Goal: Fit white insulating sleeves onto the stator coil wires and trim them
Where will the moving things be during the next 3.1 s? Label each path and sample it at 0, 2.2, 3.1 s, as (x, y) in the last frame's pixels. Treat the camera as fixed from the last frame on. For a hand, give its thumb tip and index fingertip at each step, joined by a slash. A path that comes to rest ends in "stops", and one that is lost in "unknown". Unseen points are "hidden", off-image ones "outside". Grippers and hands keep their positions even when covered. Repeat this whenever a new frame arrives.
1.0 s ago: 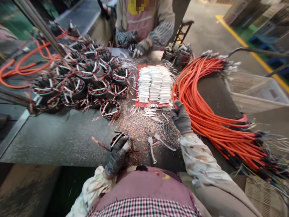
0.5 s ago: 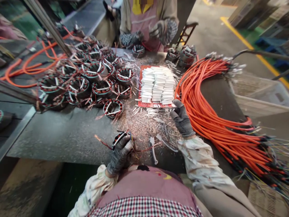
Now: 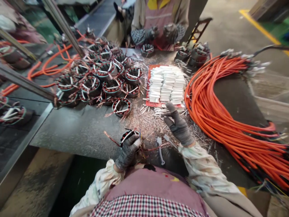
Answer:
left hand: (142, 141)/(142, 139) (136, 139)/(137, 133) (141, 137)/(141, 142)
right hand: (163, 118)/(165, 104) (142, 145)/(140, 125) (158, 100)/(159, 91)

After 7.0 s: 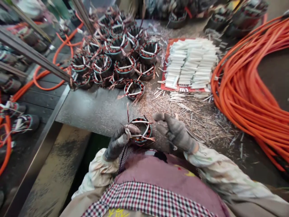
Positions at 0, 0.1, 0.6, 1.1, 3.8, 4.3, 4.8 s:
stator coil with copper leads: (140, 131) (141, 130) (142, 131) (142, 130) (151, 134) stops
white insulating sleeve: (128, 133) (131, 127) (144, 122) (142, 122) hidden hidden hidden
left hand: (131, 133)/(136, 133) (134, 127)/(136, 131) (149, 124)/(150, 124) (147, 125)/(148, 126) (156, 126)/(156, 123) (156, 126)/(157, 122) (157, 128)/(157, 124)

